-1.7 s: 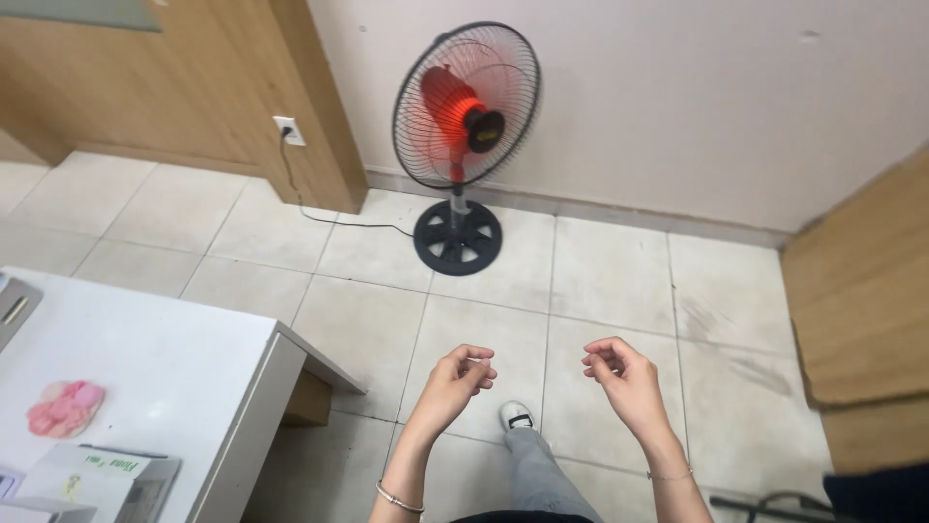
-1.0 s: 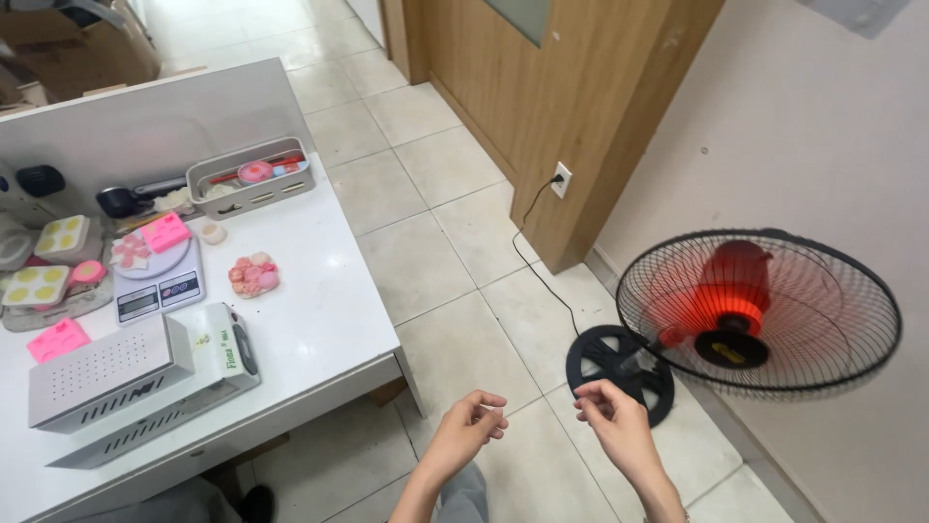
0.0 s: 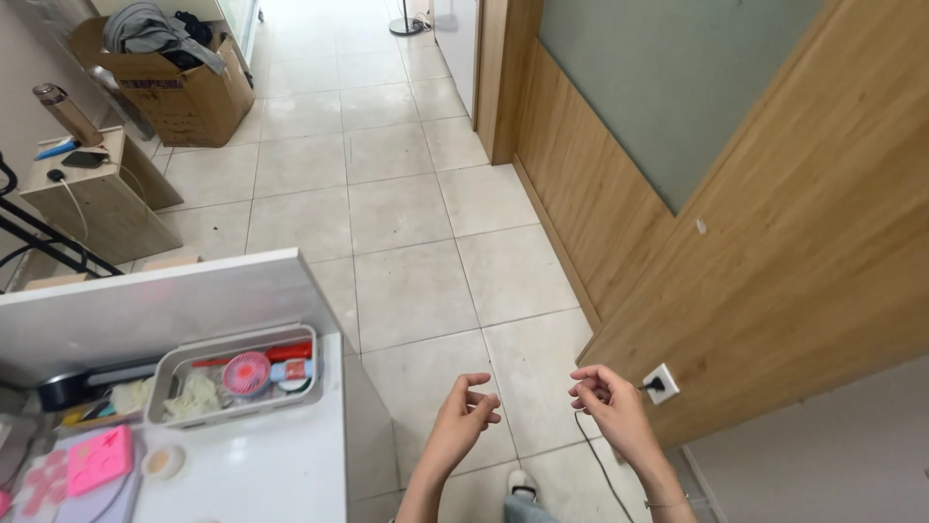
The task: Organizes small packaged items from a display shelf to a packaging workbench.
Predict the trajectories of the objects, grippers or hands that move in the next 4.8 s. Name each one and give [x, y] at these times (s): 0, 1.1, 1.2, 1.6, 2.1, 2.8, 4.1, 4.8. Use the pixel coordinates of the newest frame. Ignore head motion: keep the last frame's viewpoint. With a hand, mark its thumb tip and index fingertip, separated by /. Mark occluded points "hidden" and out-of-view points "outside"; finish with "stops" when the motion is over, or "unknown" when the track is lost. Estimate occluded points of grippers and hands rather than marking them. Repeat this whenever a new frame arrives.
left hand: [493, 398]/[489, 380] [420, 87]/[424, 90] [420, 76]/[424, 79] [421, 18]/[424, 22] outside outside outside outside
right hand: [582, 386]/[574, 378] [465, 90]/[462, 92] [465, 79]/[462, 82] [458, 16]/[456, 19] outside outside outside outside

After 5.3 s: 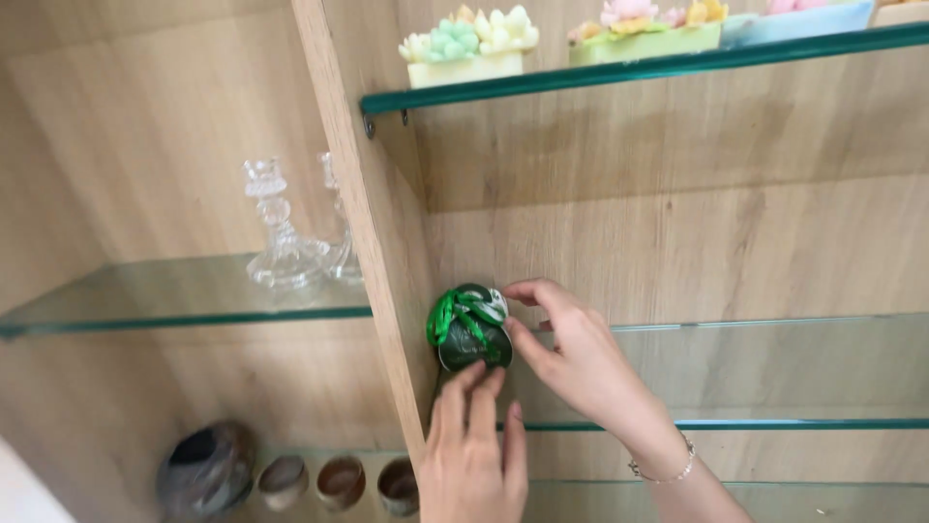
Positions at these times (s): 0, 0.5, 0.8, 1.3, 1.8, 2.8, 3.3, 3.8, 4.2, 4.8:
green and white gift box with green ribbon: [472, 328] [566, 380] [672, 447] outside outside hidden hidden hidden hidden hidden
left hand: [516, 410]/[499, 371] outside/[625, 461] outside outside unknown
right hand: [513, 320]/[512, 290] [565, 337]/[565, 329] [679, 399]/[673, 392] outside unknown

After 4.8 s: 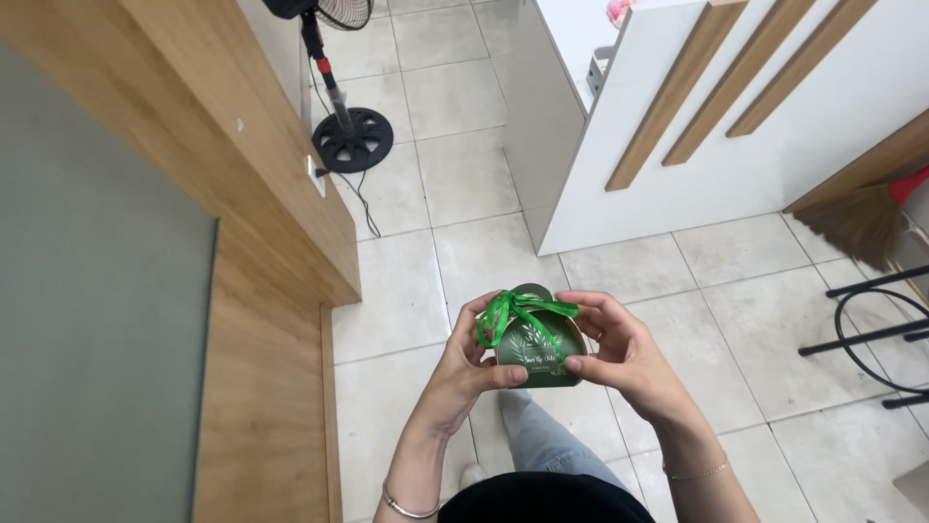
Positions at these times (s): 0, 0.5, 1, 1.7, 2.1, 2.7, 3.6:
green and white gift box with green ribbon: [534, 341] [527, 71] outside outside outside outside outside
left hand: [524, 378]/[502, 296] [518, 77]/[494, 65] outside outside outside outside outside
right hand: [566, 365]/[557, 300] [557, 75]/[550, 48] outside outside outside outside outside

